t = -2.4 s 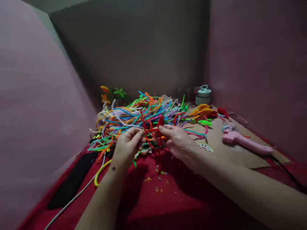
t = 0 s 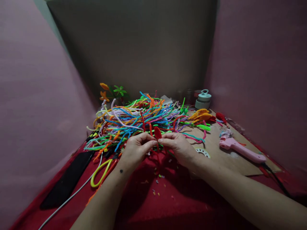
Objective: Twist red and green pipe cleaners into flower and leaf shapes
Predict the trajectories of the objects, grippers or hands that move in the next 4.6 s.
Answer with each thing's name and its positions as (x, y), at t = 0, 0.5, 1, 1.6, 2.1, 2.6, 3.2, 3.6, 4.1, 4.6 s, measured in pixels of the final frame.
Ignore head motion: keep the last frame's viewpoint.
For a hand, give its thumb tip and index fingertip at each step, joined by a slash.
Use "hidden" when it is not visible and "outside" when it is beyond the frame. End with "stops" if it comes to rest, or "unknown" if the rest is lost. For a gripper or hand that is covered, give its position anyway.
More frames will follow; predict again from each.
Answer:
red pipe cleaner petal: (158, 135) (160, 138) (160, 136) (161, 134) (161, 137) (162, 131) (161, 132) (164, 129) (165, 129) (162, 130)
left hand: (158, 142)/(156, 144) (157, 145)/(157, 149) (155, 146)/(156, 149) (155, 141)/(156, 145) (159, 147)/(157, 150) (154, 137)/(156, 140) (160, 146)/(161, 154) (156, 138)/(162, 143) (161, 146)/(161, 150) (165, 145)/(166, 156)
right hand: (160, 142)/(161, 144) (161, 145)/(162, 146) (160, 145)/(163, 147) (159, 142)/(157, 140) (159, 142)/(159, 146) (161, 139)/(163, 140) (160, 141)/(164, 143) (163, 136)/(162, 137) (163, 135)/(167, 138) (161, 137)/(163, 139)

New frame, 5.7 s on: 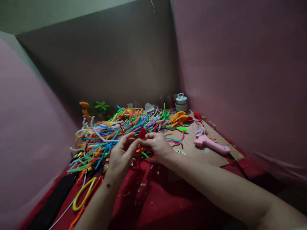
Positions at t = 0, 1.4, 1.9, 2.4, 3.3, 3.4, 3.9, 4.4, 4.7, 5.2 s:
red pipe cleaner petal: (142, 135) (181, 120) stops
long red pipe cleaner: hidden (133, 142) (135, 165) (133, 170) (136, 145) (136, 144) (130, 143) (132, 140) (137, 137) (135, 140)
left hand: (140, 144)/(140, 140) (146, 107)/(147, 109) (128, 144)/(124, 151) (121, 144)/(119, 148) (117, 136)/(121, 138) (114, 136)/(118, 137) (108, 137)/(109, 136) (110, 135)/(112, 132) (122, 138)/(125, 135) (115, 136)/(118, 137)
right hand: (138, 141)/(143, 142) (141, 152)/(142, 157) (137, 157)/(141, 158) (126, 179)/(128, 180) (140, 144)/(139, 154) (141, 143)/(140, 153) (149, 139)/(147, 140) (151, 134)/(147, 139) (152, 133)/(147, 138) (151, 132)/(144, 138)

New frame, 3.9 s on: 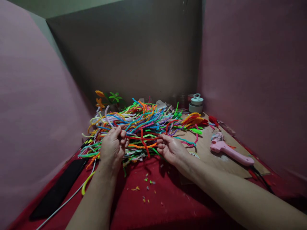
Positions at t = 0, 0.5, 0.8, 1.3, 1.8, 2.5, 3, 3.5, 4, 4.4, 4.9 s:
long red pipe cleaner: (143, 137) (145, 134) (150, 132) (149, 135) (150, 138) (148, 154) (148, 173) (149, 175) (153, 181) (153, 171) (153, 168)
left hand: (123, 127)/(124, 127) (126, 126)/(128, 123) (138, 131)/(140, 128) (131, 127)/(134, 129) (137, 131)/(137, 128) (128, 126)/(131, 124) (141, 135)/(140, 137) (145, 139)/(146, 138) (149, 142)/(150, 143) (154, 145)/(152, 145) (150, 144)/(148, 144)
right hand: (162, 136)/(161, 137) (165, 131)/(160, 135) (166, 130)/(161, 134) (165, 129)/(158, 134) (168, 126)/(159, 130) (157, 133)/(148, 141) (155, 139)/(145, 147) (155, 150)/(147, 157) (157, 153)/(151, 163) (153, 153)/(154, 157) (150, 144)/(150, 150)

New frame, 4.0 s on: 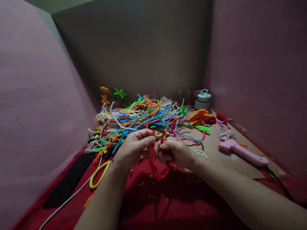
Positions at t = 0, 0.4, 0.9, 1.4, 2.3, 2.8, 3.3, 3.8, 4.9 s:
long red pipe cleaner: (159, 177) (159, 167) (159, 164) (158, 174) (149, 193) (170, 195) (200, 172) (175, 144) (167, 139)
red-handled pliers: hidden hidden hidden hidden hidden hidden (132, 150) (132, 150) (135, 160)
left hand: (155, 137)/(156, 138) (159, 141)/(158, 141) (156, 140)/(154, 140) (135, 158)/(144, 160) unknown
right hand: (162, 149)/(156, 159) (158, 149)/(160, 153) (156, 140)/(156, 146) (158, 139)/(158, 139) (155, 146)/(155, 144) (155, 151)/(155, 152) (158, 159)/(156, 162) (152, 155)/(150, 151) (153, 145)/(151, 147)

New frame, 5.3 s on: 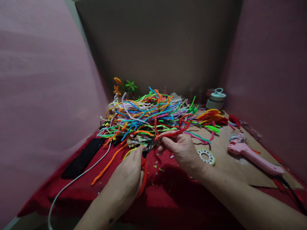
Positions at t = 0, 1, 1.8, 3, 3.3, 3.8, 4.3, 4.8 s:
long red pipe cleaner: (175, 134) (170, 134) (167, 136) (167, 136) (166, 136) (169, 138) (171, 140) (167, 131)
red-handled pliers: (145, 157) (144, 162) (143, 165) (138, 166) (123, 155) (114, 160) (123, 155) (121, 154)
left hand: (137, 166)/(146, 147) (136, 170)/(146, 151) (135, 170)/(145, 156) (132, 170)/(141, 155) (122, 160)/(124, 147) (113, 162)/(110, 162) (130, 147)/(129, 142) (153, 156)/(152, 160)
right hand: (161, 138)/(157, 138) (158, 142)/(158, 144) (156, 150)/(157, 153) (156, 146)/(159, 150) (155, 147)/(157, 152) (156, 152)/(154, 155) (156, 154)/(151, 156) (158, 141)/(156, 144)

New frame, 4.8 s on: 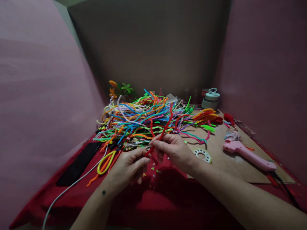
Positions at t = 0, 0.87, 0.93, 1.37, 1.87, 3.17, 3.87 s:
long red pipe cleaner: (163, 133) (156, 145) (156, 145) (155, 147) (150, 156) (177, 115) (182, 121)
left hand: (149, 159)/(148, 163) (139, 172)/(141, 179) (139, 172)/(141, 179) unknown
right hand: (153, 143)/(151, 146) (165, 127)/(165, 132) (165, 127)/(165, 132) (171, 121)/(170, 125) (169, 125)/(167, 126) (177, 119)/(174, 123) (216, 114)/(215, 114)

